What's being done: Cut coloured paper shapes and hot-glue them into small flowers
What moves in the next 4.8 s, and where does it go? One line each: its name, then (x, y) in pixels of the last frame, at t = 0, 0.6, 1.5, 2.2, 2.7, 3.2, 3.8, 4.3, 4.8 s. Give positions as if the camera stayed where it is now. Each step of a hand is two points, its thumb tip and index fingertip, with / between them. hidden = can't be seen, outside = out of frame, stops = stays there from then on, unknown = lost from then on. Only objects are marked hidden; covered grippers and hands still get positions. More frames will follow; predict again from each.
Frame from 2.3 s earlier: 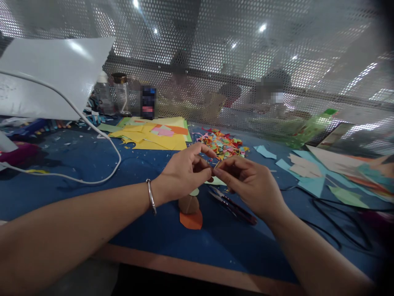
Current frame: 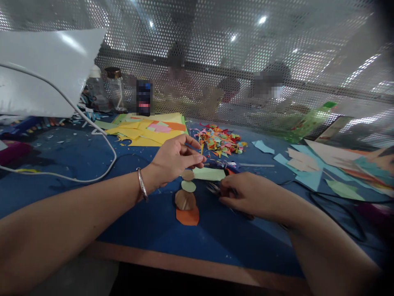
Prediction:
small yellow paper strip: (202, 150) (203, 152) (191, 145) (202, 167) (203, 174) (203, 178) (200, 174) stops
thin blue stick: hidden hidden (259, 177) (217, 168) (218, 167) (217, 172) stops
left hand: (205, 159)/(200, 150) (205, 160)/(200, 151) (194, 151)/(192, 146) (206, 173)/(205, 164) (211, 165)/(205, 170) (215, 168)/(206, 176) (209, 168)/(205, 174) (204, 168)/(203, 166) (206, 174)/(204, 164)
right hand: (225, 198)/(230, 203) (222, 195)/(226, 200) (240, 181)/(242, 184) (234, 177)/(235, 178) (235, 175)/(237, 177) (234, 178)/(236, 180) (230, 175)/(233, 180) (226, 172)/(233, 182) (226, 174)/(230, 183)

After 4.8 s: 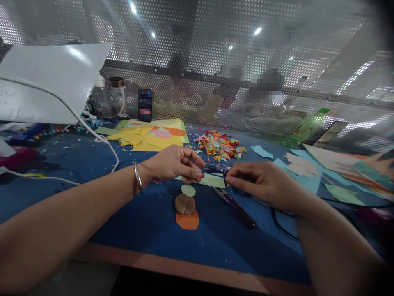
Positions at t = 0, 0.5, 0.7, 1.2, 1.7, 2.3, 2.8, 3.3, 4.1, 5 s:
small yellow paper strip: (200, 176) (199, 177) (199, 177) (198, 175) (198, 174) (198, 174) (197, 173) (197, 174) (191, 177) (192, 168)
thin blue stick: (214, 174) (213, 174) (213, 175) (211, 173) (213, 172) (212, 172) (212, 173) (212, 174) (210, 177) (209, 183)
left hand: (205, 178)/(203, 169) (205, 171)/(202, 168) (203, 174)/(200, 169) (201, 175)/(199, 169) (200, 175)/(199, 168) (201, 176)/(198, 169) (199, 176)/(197, 171) (202, 174)/(198, 172) (194, 178)/(192, 175) (193, 164)/(194, 156)
right hand: (224, 179)/(229, 187) (223, 180)/(229, 188) (221, 179)/(228, 186) (222, 174)/(227, 183) (224, 173)/(228, 180) (223, 173)/(228, 180) (222, 173)/(229, 182) (224, 174)/(230, 183) (224, 176)/(229, 186) (222, 193)/(237, 203)

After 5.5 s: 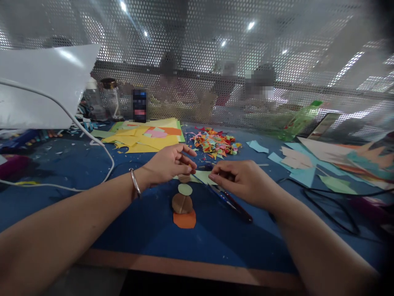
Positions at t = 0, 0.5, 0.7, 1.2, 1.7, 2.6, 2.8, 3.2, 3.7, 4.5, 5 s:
small yellow paper strip: (191, 169) (187, 167) (198, 172) hidden hidden (197, 175) (197, 175) (197, 173) stops
left hand: (192, 171)/(195, 157) (187, 168)/(192, 153) (197, 176)/(201, 155) (194, 189)/(208, 157) (193, 189)/(210, 155) (199, 181)/(200, 159) (200, 181)/(198, 159) (199, 177)/(197, 159) (200, 177)/(196, 161) (200, 175)/(197, 160) (201, 173)/(198, 159)
right hand: (210, 176)/(213, 184) (207, 176)/(210, 182) (205, 175)/(206, 180) (203, 181)/(195, 180) (204, 183)/(199, 186) (201, 177)/(196, 178) (201, 177)/(195, 176) (202, 175)/(198, 172) (202, 174)/(198, 174) (202, 175)/(200, 177) (204, 173)/(202, 175)

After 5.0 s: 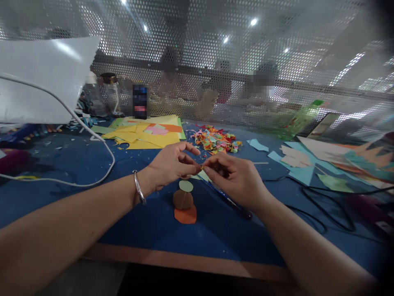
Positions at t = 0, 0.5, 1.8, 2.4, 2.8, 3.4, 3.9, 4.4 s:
orange paper circle: (185, 215) (185, 215) (185, 215) (185, 215) (185, 215) (187, 212) (193, 198) (198, 162)
small yellow paper strip: (201, 168) (201, 168) (179, 169) hidden hidden hidden hidden hidden
left hand: (202, 170)/(200, 156) (202, 171)/(199, 156) (177, 169)/(181, 169) (184, 181)/(187, 184) (190, 198)/(192, 189) (181, 207)/(183, 193) (187, 195)/(193, 193) (200, 165)/(198, 162)
right hand: (206, 169)/(204, 172) (205, 169)/(202, 171) (208, 170)/(207, 174) (204, 175)/(203, 178) (204, 178)/(201, 182) (202, 179)/(201, 183) (204, 176)/(202, 180) (205, 174)/(203, 172)

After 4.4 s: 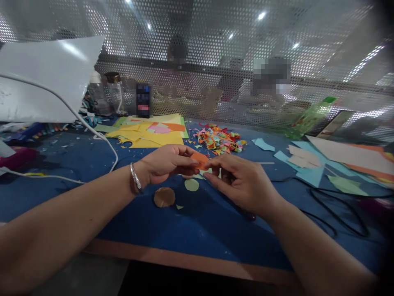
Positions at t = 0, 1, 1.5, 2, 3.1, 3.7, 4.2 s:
orange paper circle: (199, 161) (203, 164) (203, 161) (200, 167) (188, 185) (188, 183) (188, 180)
left hand: (202, 164)/(200, 161) (202, 172)/(203, 178) (204, 169)/(201, 177) (200, 175)/(195, 179) (193, 186)/(187, 194) (187, 180)/(183, 187) (189, 178)/(183, 188)
right hand: (207, 173)/(205, 171) (209, 166)/(210, 170) (208, 164)/(208, 164) (207, 167)/(209, 174) (196, 181)/(199, 185) (195, 180)/(200, 188) (194, 178)/(198, 186)

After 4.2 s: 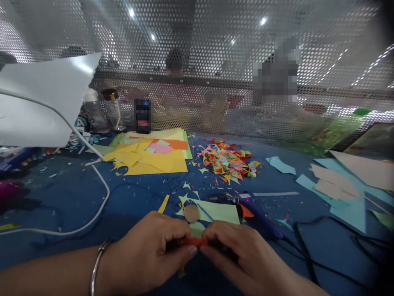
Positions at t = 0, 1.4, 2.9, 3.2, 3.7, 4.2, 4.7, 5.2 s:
orange paper circle: (193, 242) (209, 221) (214, 229) (212, 226) (213, 235) (216, 234) (216, 241) (210, 274)
left hand: (195, 247)/(187, 265) (218, 219)/(210, 220) (214, 230)/(216, 221) (219, 235)/(216, 225) (219, 240)/(216, 247) (222, 239)/(218, 246) (200, 233)/(200, 234) (199, 241)/(199, 235)
right hand: (202, 246)/(208, 259) (221, 233)/(214, 234) (216, 227)/(218, 227) (218, 226)/(219, 227) (218, 233)/(221, 234) (219, 234)/(223, 235) (219, 236)/(225, 241) (219, 269)/(221, 282)

